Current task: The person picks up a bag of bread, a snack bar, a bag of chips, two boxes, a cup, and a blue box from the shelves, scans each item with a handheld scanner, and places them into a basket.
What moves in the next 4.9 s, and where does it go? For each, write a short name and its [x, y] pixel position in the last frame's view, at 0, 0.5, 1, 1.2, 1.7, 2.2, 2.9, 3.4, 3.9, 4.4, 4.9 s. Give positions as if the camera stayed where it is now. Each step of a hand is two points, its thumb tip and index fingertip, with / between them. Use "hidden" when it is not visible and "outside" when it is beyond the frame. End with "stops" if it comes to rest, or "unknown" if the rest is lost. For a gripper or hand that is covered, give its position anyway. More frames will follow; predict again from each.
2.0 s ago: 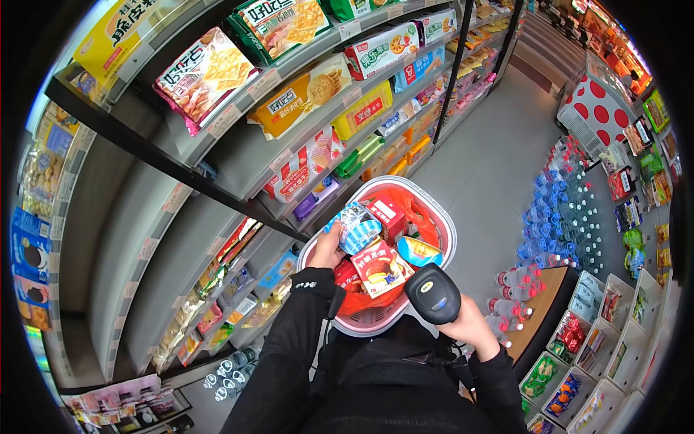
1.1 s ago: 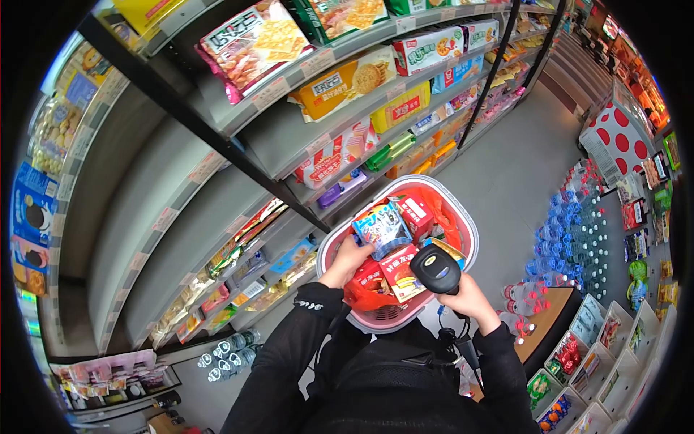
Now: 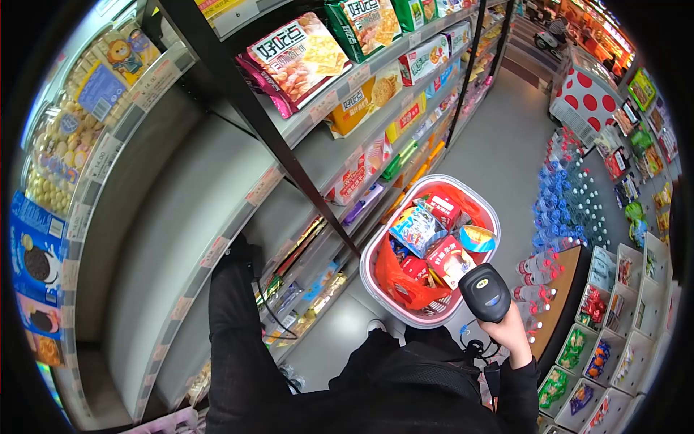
black handheld barcode scanner: [485, 293] [464, 293] [382, 312] [355, 341] [390, 347] [458, 305] [517, 267] [500, 264] [479, 264] [470, 210] [459, 242]
blue striped snack pouch with yellow top: hidden hidden [245, 275] [262, 293] [333, 298] [390, 256] [440, 245] [417, 245] [422, 242] [439, 222] [433, 252]
left hand: [273, 209]/[264, 200] [248, 216]/[257, 210] [228, 278]/[245, 268] [247, 298]/[267, 282] [308, 296]/[335, 282] [363, 260]/[376, 252] [423, 266]/[423, 247] [415, 267]/[402, 247] [425, 264]/[402, 247] [425, 245]/[420, 216] [418, 259]/[423, 239]
right hand: [480, 321]/[483, 301] [461, 321]/[463, 301] [391, 340]/[385, 309] [369, 364]/[364, 338] [401, 372]/[398, 340] [464, 331]/[465, 299] [518, 289]/[519, 269] [509, 287]/[504, 268] [492, 284]/[480, 269] [471, 237]/[465, 217] [466, 265]/[460, 253]

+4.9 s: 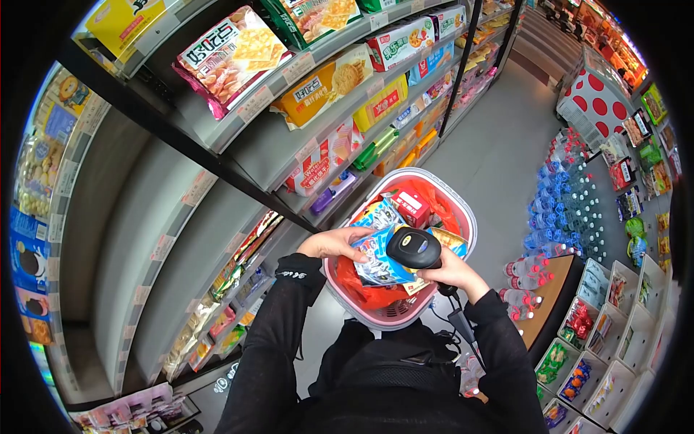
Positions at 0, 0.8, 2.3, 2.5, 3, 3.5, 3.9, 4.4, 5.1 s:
black handheld barcode scanner: [414, 248] [380, 233] [376, 232] [383, 232] [447, 271] [416, 306] [380, 330] [316, 381] [351, 346]
blue striped snack pouch with yellow top: [380, 257] [362, 236] [359, 243] [362, 240] [373, 232] stops
left hand: [367, 262]/[379, 239] [341, 250]/[338, 254] [342, 256]/[336, 233] [346, 262]/[347, 236] [340, 277]/[340, 265] [369, 335]/[371, 327] [334, 355]/[336, 345] [274, 390]/[277, 383] [382, 384]/[381, 355]
right hand: [418, 275]/[415, 259] [388, 260]/[394, 251] [378, 258]/[382, 249] [386, 258]/[389, 248] [449, 304]/[443, 273] [429, 330]/[420, 316] [390, 356]/[384, 336] [323, 405]/[330, 384] [343, 388]/[360, 343]

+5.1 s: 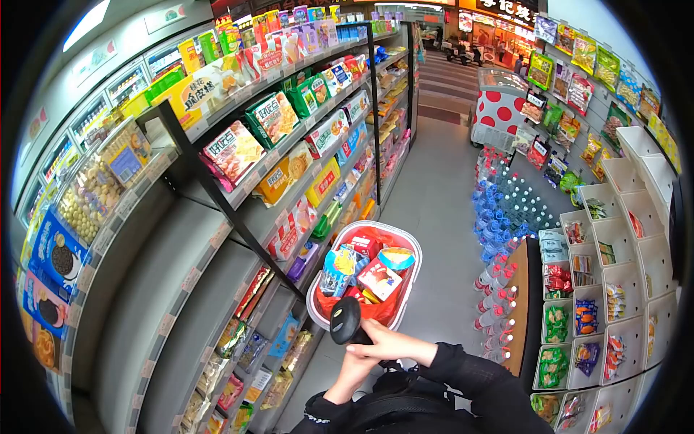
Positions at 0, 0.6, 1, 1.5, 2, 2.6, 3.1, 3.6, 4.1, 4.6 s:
black handheld barcode scanner: [346, 322] [371, 280] [363, 270] [353, 265] [360, 268] [361, 269] [358, 267] [355, 272] [360, 269] [360, 270]
left hand: [383, 351]/[373, 331] [395, 309]/[391, 290] [382, 303]/[382, 285] [368, 301]/[369, 281] [373, 305]/[375, 285] [373, 307]/[377, 290] [371, 305]/[375, 285] [369, 304]/[371, 286] [373, 302]/[376, 285] [379, 291]/[380, 281]
right hand: [350, 349]/[352, 321] [399, 370]/[388, 371] [374, 379]/[364, 376] [351, 389]/[354, 384] [362, 377]/[373, 374] [360, 360]/[364, 358] [361, 361]/[363, 357] [365, 384]/[363, 371] [367, 373]/[363, 363] [388, 308]/[385, 284]

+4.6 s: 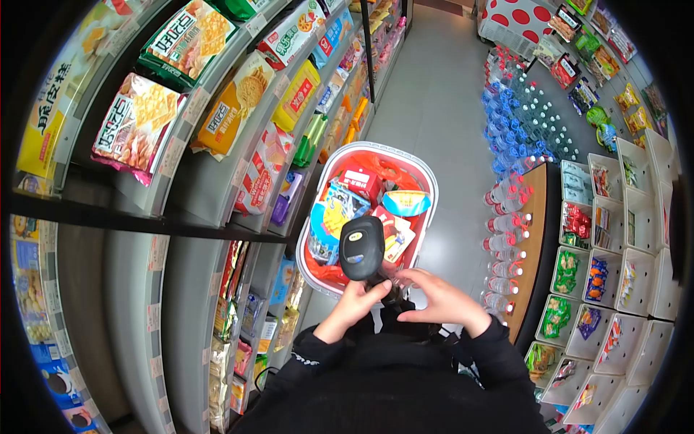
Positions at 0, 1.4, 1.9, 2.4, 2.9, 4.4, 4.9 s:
black handheld barcode scanner: [361, 248] [419, 253] [396, 284] [408, 286] [418, 273] [406, 283] [420, 302]
blue striped snack pouch with yellow top: [335, 213] [281, 243] [288, 276] [303, 279] [320, 269] [310, 283] [373, 313]
left hand: [389, 285]/[389, 262] [249, 265]/[274, 227] [246, 292]/[287, 250] [269, 304]/[298, 258] [280, 298]/[312, 246] [291, 305]/[300, 264] [364, 328]/[364, 283]
right hand: [402, 317]/[397, 278] [421, 295]/[413, 273] [409, 322]/[392, 297] [421, 320]/[412, 307] [428, 309]/[416, 293] [424, 323]/[399, 298] [393, 333]/[377, 297]

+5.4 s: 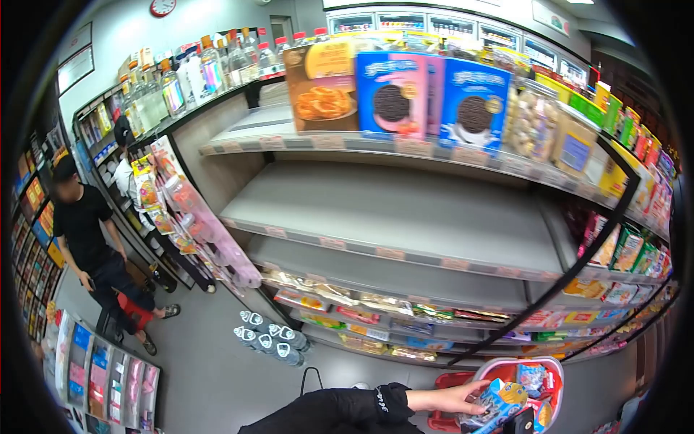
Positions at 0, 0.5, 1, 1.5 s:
black handheld barcode scanner: [519, 423] [439, 377] [401, 357] [388, 362]
blue striped snack pouch with yellow top: [497, 405] [403, 346] [360, 320] [338, 291]
left hand: [481, 409]/[491, 381] [389, 351]/[403, 332] [343, 328]/[358, 302] [315, 304]/[330, 276]
right hand: [486, 406]/[503, 386] [406, 373]/[425, 353] [378, 378]/[384, 358] [368, 376]/[383, 346]

